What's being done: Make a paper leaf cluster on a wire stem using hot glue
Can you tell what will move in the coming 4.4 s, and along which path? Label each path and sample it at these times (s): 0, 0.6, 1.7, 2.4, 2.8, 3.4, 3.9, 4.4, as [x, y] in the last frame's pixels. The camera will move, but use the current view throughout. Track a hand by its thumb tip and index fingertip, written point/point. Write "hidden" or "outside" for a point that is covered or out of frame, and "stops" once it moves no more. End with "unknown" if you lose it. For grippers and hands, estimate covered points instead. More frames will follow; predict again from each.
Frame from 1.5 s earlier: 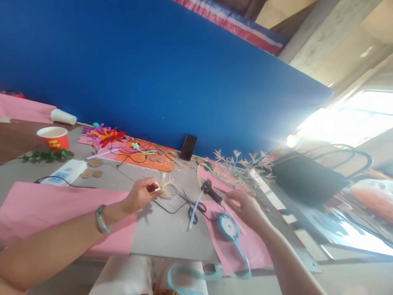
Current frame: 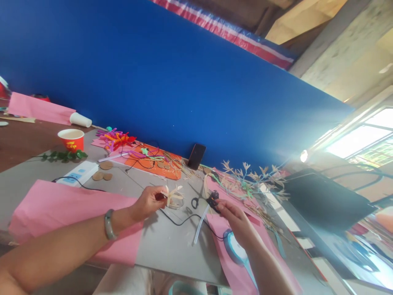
beige paper leaf cluster: [173, 194] [172, 197] [173, 197] [175, 208] [174, 200] [173, 208] [175, 211] [177, 211]
black-handled scissors: [201, 197] [183, 205] [172, 214] [172, 221] [192, 209] [176, 223] [175, 225] [176, 221]
left hand: [174, 203]/[166, 203] [176, 207]/[169, 206] [178, 209]/[170, 207] [178, 219]/[174, 218] [176, 208]/[168, 207] [177, 214]/[166, 212] [178, 219]/[166, 215] [178, 218]/[167, 216]
right hand: [219, 204]/[217, 208] [197, 211]/[193, 214] [177, 219]/[171, 214] [167, 226]/[169, 218] [188, 220]/[189, 219] [182, 242]/[172, 236] [180, 246]/[170, 237] [178, 241]/[172, 238]

